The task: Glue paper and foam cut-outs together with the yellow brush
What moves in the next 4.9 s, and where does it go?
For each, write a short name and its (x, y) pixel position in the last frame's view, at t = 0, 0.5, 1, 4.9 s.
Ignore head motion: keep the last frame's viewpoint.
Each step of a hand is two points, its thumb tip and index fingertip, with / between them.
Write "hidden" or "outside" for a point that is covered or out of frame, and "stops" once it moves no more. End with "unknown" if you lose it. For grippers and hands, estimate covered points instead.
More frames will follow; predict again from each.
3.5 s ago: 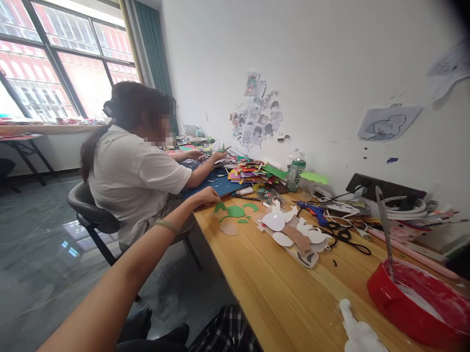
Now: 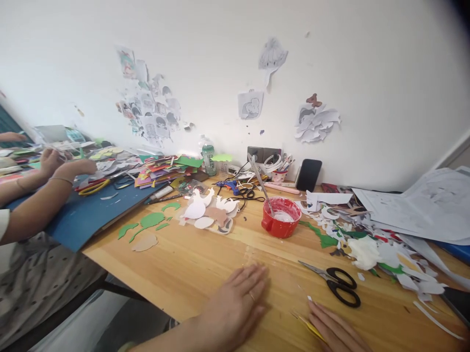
left hand: (263, 309)/(272, 279) (269, 318)/(280, 299) (266, 312)/(274, 290) (263, 198)/(265, 212)

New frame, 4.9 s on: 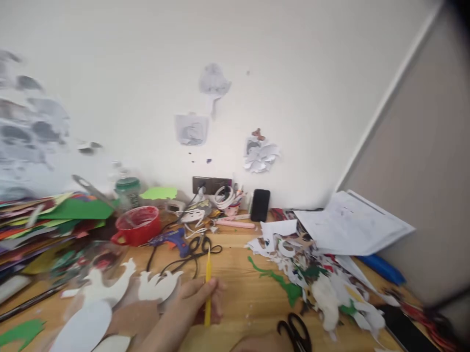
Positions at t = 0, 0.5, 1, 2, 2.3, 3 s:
yellow brush: (208, 288) (277, 310) (294, 321) (287, 304) (284, 307) (283, 310)
left hand: (220, 276)/(225, 290) (297, 330)/(284, 351) (325, 345)/outside (279, 326)/(282, 302) (270, 325)/(275, 297) (280, 332)/(281, 323)

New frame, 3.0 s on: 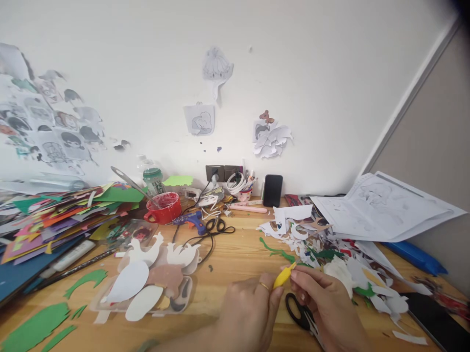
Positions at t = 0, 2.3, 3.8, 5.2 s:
yellow brush: (283, 277) hidden (175, 237) (175, 237)
black-handled scissors: (305, 318) (304, 311) (228, 228) (216, 233)
left hand: (278, 292)/(281, 286) (194, 230)/(189, 235) (237, 238)/(232, 225) (213, 270)/(220, 272)
right hand: (290, 270)/(293, 286) (311, 317)/(304, 303) outside/(209, 332) outside/(239, 315)

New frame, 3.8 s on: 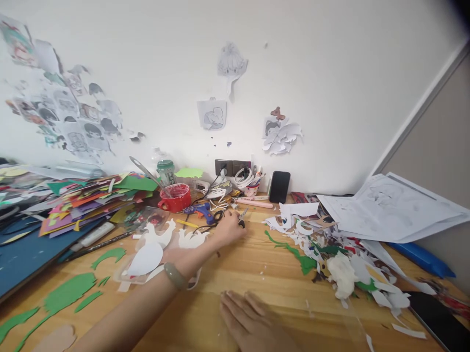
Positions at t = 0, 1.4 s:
left hand: (243, 229)/(239, 217) (222, 253)/(229, 256)
right hand: (227, 347)/(216, 308) (255, 329)/(243, 297)

